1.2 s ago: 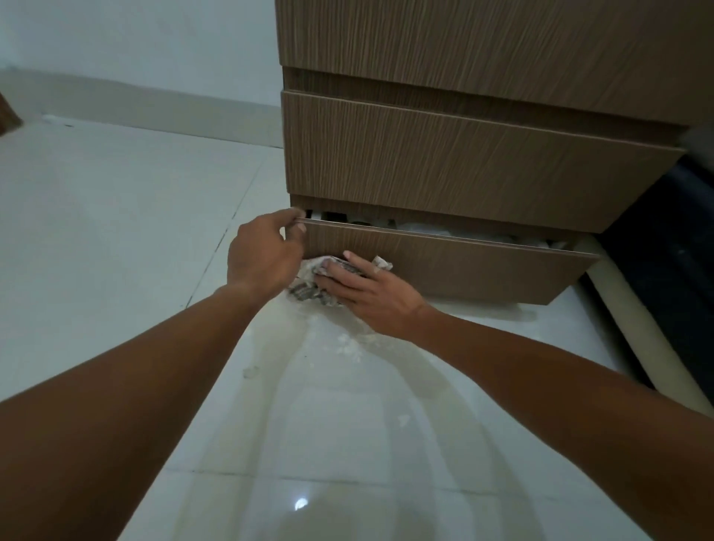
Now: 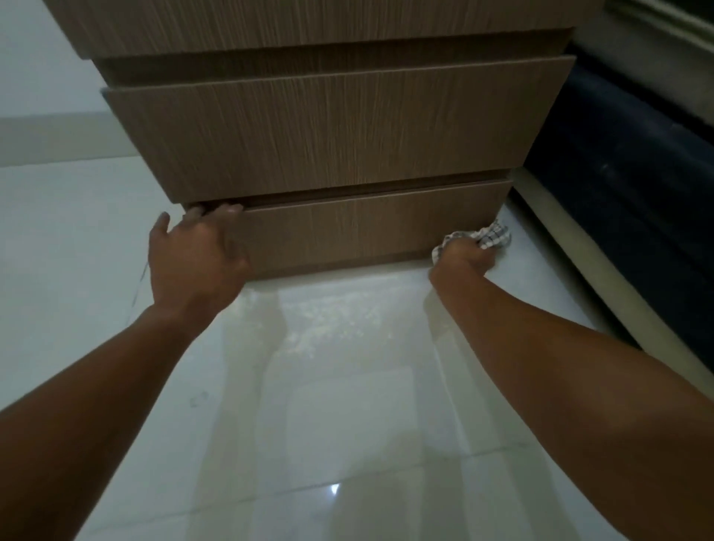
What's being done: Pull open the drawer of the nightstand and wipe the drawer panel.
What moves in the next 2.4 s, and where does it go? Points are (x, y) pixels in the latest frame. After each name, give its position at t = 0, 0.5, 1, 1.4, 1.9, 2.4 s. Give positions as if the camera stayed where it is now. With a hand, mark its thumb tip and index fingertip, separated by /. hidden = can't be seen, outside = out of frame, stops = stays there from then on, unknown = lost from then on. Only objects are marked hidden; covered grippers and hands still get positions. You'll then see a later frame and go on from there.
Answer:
checkered cloth: hidden hidden hidden (342, 240) outside outside
left hand: (231, 249)/(234, 210) (226, 250)/(231, 214) (221, 269)/(225, 207) (251, 240)/(254, 222) outside outside

